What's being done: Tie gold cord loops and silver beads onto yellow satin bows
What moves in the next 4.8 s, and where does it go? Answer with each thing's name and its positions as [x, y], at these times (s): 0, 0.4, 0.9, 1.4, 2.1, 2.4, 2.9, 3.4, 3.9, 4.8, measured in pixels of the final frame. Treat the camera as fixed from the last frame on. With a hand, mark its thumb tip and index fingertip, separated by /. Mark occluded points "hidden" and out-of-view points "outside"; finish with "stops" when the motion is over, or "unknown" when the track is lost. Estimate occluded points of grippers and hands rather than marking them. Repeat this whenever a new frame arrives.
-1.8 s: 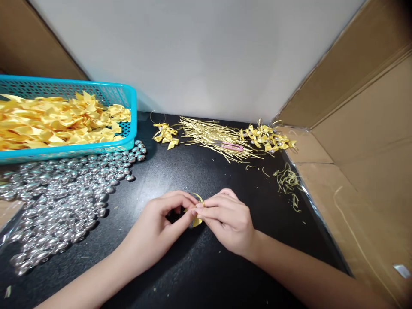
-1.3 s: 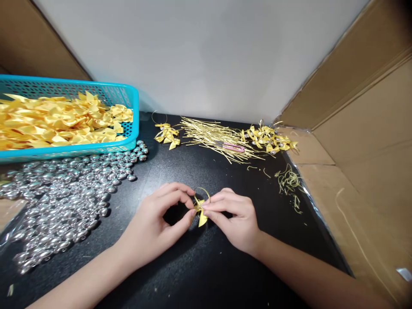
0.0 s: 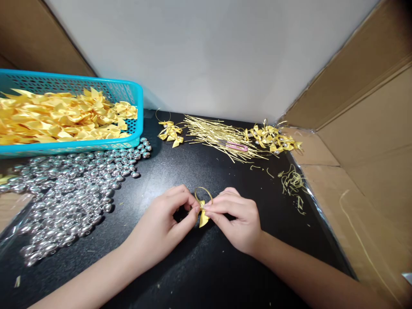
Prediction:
right hand: [207, 211]/[203, 216] [207, 209]/[204, 215] [207, 209]/[204, 215] [208, 209]/[203, 215] [206, 210]/[202, 217] [206, 209]/[203, 214] [207, 207]/[204, 213] [206, 207]/[204, 214] [207, 208]/[203, 214] [209, 202]/[204, 205]

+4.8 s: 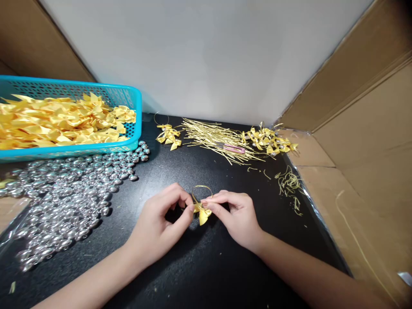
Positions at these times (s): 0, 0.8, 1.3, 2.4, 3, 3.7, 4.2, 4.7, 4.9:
yellow satin bow: [203, 214] [206, 217] [206, 215] [208, 216] [205, 217] [195, 220] [204, 222] [206, 228] [208, 229]
gold cord: [205, 187] [203, 186] [202, 187] [203, 192] [195, 201] [197, 209] [190, 218] stops
left hand: [191, 205]/[192, 215] [198, 210]/[202, 212] [197, 209]/[201, 217] [198, 209]/[203, 214] [196, 210]/[197, 220] [198, 214]/[199, 223] [197, 214]/[197, 224] [200, 220]/[200, 227] [199, 224]/[201, 231]
right hand: [206, 204]/[201, 207] [207, 207]/[204, 209] [208, 205]/[205, 207] [207, 206]/[207, 207] [207, 212]/[202, 214] [209, 211]/[207, 218] [205, 204]/[207, 225] [195, 213]/[204, 225] [198, 216]/[201, 221]

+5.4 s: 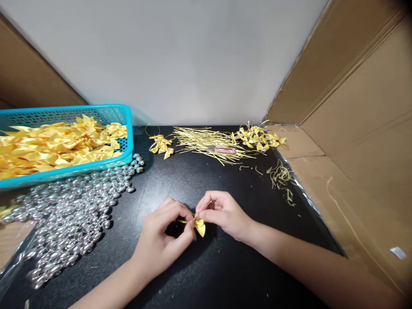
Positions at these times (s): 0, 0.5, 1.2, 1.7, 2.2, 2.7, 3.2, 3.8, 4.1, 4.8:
gold cord: [185, 221] [190, 210] [191, 214] [191, 218] [191, 202] [195, 202] [194, 201] [193, 204] stops
left hand: [189, 219]/[191, 231] [194, 219]/[197, 225] [193, 217]/[195, 223] [194, 217]/[197, 225] [189, 216]/[194, 221] [191, 215]/[197, 220] [191, 215]/[195, 219] [194, 216]/[196, 222] stops
right hand: [198, 219]/[202, 215] [198, 219]/[205, 222] [202, 214]/[206, 224] [200, 212]/[205, 222] [202, 214]/[200, 222] stops

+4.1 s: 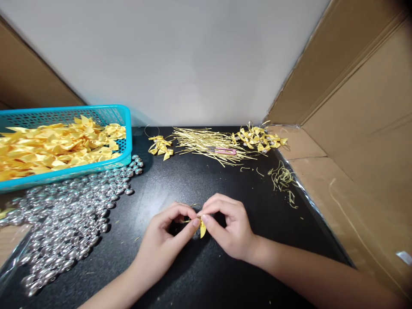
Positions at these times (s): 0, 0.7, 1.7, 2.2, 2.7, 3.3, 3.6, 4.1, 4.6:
gold cord: [194, 207] [194, 209] [190, 221] [190, 221] [192, 216] [198, 218] stops
right hand: [204, 217]/[198, 223] [204, 217]/[198, 224] [202, 215]/[206, 215] [200, 226]/[213, 231] [202, 220]/[211, 229] [203, 218]/[212, 229] [203, 217]/[211, 228] stops

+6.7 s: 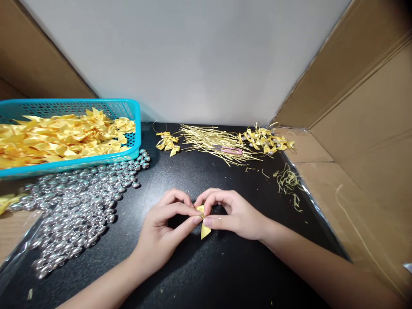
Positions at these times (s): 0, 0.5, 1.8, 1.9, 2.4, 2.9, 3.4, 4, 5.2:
yellow satin bow: [204, 222] [206, 221] [198, 221] [199, 223] [204, 221] [201, 217] [206, 221] [208, 227] [208, 230]
gold cord: hidden hidden [197, 205] [203, 214] [204, 205] [206, 200] [206, 207] [208, 205] [223, 187]
left hand: [198, 216]/[203, 219] [198, 214]/[198, 223] [197, 206]/[195, 214] [198, 207]/[195, 214] [205, 218]/[207, 216] [197, 210]/[197, 192] [203, 219]/[207, 211] [207, 224]/[209, 216] [209, 229]/[209, 226]
right hand: [199, 226]/[207, 222] [206, 228]/[212, 221] [199, 214]/[199, 212] [200, 210]/[200, 210] [211, 193]/[212, 193] [221, 179]/[224, 183] [223, 178]/[225, 181] [221, 180]/[223, 183] [253, 148]/[255, 152]

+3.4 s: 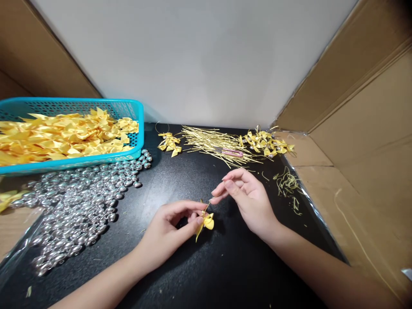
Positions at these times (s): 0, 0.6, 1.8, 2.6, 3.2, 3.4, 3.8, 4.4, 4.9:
yellow satin bow: [207, 221] [208, 228] [208, 231] [208, 232] [208, 231] [201, 225] [198, 221] [199, 210] [201, 211]
gold cord: [207, 208] [209, 205] [223, 189] [233, 183] [236, 181] [238, 182] [237, 181] [236, 192] [217, 212]
left hand: [203, 220]/[208, 212] [207, 225]/[209, 217] [209, 230]/[209, 227] [210, 229]/[206, 232] [204, 224]/[206, 205] [198, 222]/[203, 210] [198, 218]/[202, 214] [196, 215]/[197, 209] [195, 218]/[199, 217]
right hand: [224, 180]/[226, 183] [223, 181]/[224, 184] [254, 150]/[256, 155] [274, 137]/[277, 142] [281, 134]/[286, 136] [284, 131]/[288, 132] [285, 134]/[289, 134] [255, 172]/[256, 168] [214, 211]/[208, 203]

